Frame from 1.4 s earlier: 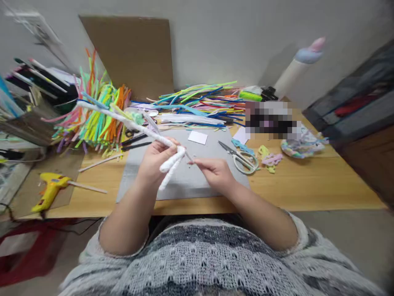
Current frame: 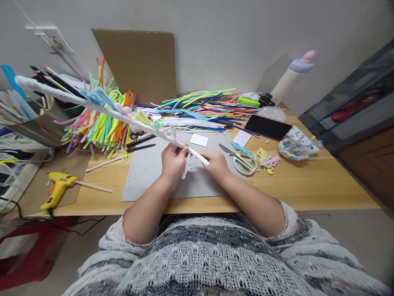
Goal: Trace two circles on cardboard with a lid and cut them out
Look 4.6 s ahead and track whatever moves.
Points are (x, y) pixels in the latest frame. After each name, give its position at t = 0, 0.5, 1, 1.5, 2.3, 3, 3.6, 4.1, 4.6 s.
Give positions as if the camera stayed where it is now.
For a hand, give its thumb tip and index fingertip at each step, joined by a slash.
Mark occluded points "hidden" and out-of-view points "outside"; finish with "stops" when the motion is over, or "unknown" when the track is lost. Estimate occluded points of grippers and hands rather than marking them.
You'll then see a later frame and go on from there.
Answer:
white pipe-cleaner stand with pastel flowers: (130, 122) (140, 120) (150, 114) (144, 123) (138, 116) (188, 106) (190, 114) (207, 114) (208, 114)
left hand: (187, 147)/(187, 146) (183, 150)/(183, 147) (188, 154)/(189, 154) (189, 154)/(189, 154) (184, 150)/(183, 149) (196, 158)/(200, 158) (195, 162)/(190, 166) (198, 163)/(200, 167) (199, 167)/(196, 173)
right hand: (200, 158)/(193, 154) (186, 169)/(184, 168) (192, 155)/(192, 157) unknown

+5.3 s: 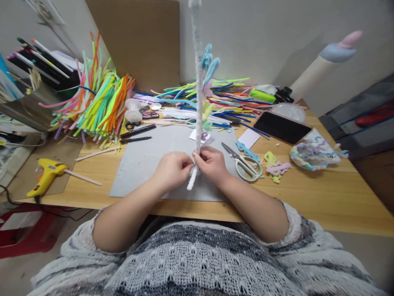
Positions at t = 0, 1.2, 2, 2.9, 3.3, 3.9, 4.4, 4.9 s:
white pipe-cleaner stand with pastel flowers: (199, 103) (213, 100) (235, 104) (217, 101) (247, 107) (187, 109) (223, 99) (218, 101)
left hand: (192, 165)/(191, 171) (193, 162)/(194, 164) (193, 158)/(192, 162) (194, 160)/(190, 163) (197, 160)/(194, 164) (190, 167)/(186, 169) (193, 162)/(191, 165) (190, 168)/(188, 169)
right hand: (194, 154)/(201, 164) (193, 151)/(196, 155) (201, 146)/(201, 151) (195, 155)/(195, 158) (202, 152)/(199, 158) (186, 166)/(190, 171) (195, 155)/(197, 157) (193, 159)/(193, 166)

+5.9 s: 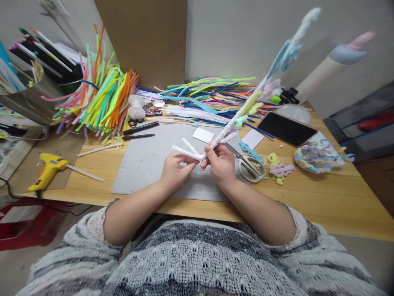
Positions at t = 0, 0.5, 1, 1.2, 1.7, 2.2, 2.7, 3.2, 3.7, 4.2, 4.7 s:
white pipe-cleaner stand with pastel flowers: (251, 101) (217, 98) (210, 98) (208, 98) (227, 100) (220, 124) (259, 101) (250, 96) (219, 117) (224, 99) (203, 111)
left hand: (197, 161)/(196, 165) (196, 162)/(196, 165) (198, 162)/(193, 167) (197, 168)/(193, 170) (200, 158)/(199, 161) (200, 151)/(199, 154) (200, 151)/(199, 156) (199, 154)/(197, 156) (199, 159)/(201, 157) (197, 157)/(197, 160) (197, 157)/(195, 166)
right hand: (205, 147)/(206, 149) (196, 150)/(204, 156) (196, 155)/(198, 159) (194, 159)/(196, 162) (205, 147)/(204, 152) (208, 138)/(208, 145) (207, 143)/(210, 146) (205, 141)/(208, 145) (204, 142)/(206, 150) (199, 148)/(202, 152) (197, 154)/(197, 158)

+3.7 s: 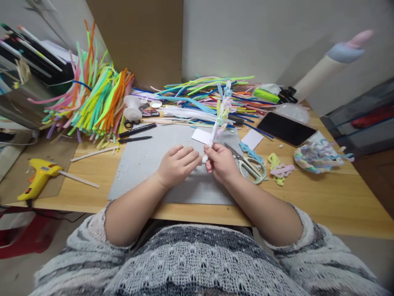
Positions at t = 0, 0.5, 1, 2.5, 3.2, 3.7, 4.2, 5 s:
white pipe-cleaner stand with pastel flowers: (219, 119) (224, 100) (203, 113) (176, 107) (199, 110) (180, 112) (180, 109) (205, 113)
left hand: (199, 162)/(201, 161) (197, 160)/(197, 163) (197, 159)/(195, 169) (181, 157)/(183, 149) (184, 151)/(184, 150) (182, 150)/(185, 146) (183, 147)/(185, 147) (184, 147)/(185, 152)
right hand: (204, 146)/(206, 152) (200, 151)/(202, 155) (197, 157)/(197, 161) (188, 158)/(186, 155) (188, 158)/(183, 158) (178, 179)/(183, 155) (177, 187)/(179, 158) (176, 186)/(179, 157)

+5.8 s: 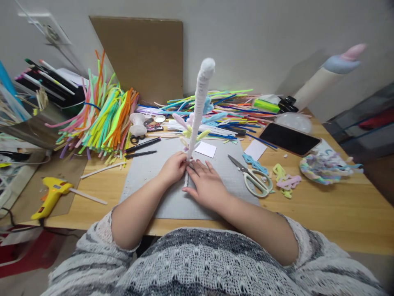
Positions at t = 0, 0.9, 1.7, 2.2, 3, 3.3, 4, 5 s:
white pipe-cleaner stand with pastel flowers: (196, 123) (187, 122) (193, 128) (186, 127) (186, 128) (190, 128) (188, 125) (187, 125)
left hand: (188, 162)/(194, 160) (189, 160)/(188, 163) (193, 91)/(191, 73) (183, 82)/(179, 80) (193, 89)/(181, 93) (202, 92)/(195, 87) (201, 77)/(196, 76) (188, 164)/(189, 163)

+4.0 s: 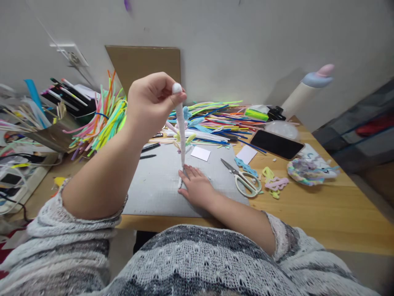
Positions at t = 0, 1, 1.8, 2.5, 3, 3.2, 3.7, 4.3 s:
white pipe-cleaner stand with pastel flowers: (182, 132) (184, 132) (188, 132) (186, 132) (172, 130) (181, 131) (192, 131) (194, 147)
left hand: (187, 97)/(183, 96) (184, 167)/(185, 165) (184, 165)/(185, 168) (183, 165)/(185, 165) (175, 161)/(177, 161) (180, 163)/(182, 163) (184, 168)/(186, 168) (181, 167)/(181, 170)
right hand: (179, 191)/(180, 172) (179, 191)/(181, 172) (186, 195)/(184, 180) (205, 173)/(200, 165) (201, 185)/(201, 168) (199, 176)/(198, 165) (198, 181)/(186, 174) (204, 170)/(197, 168)

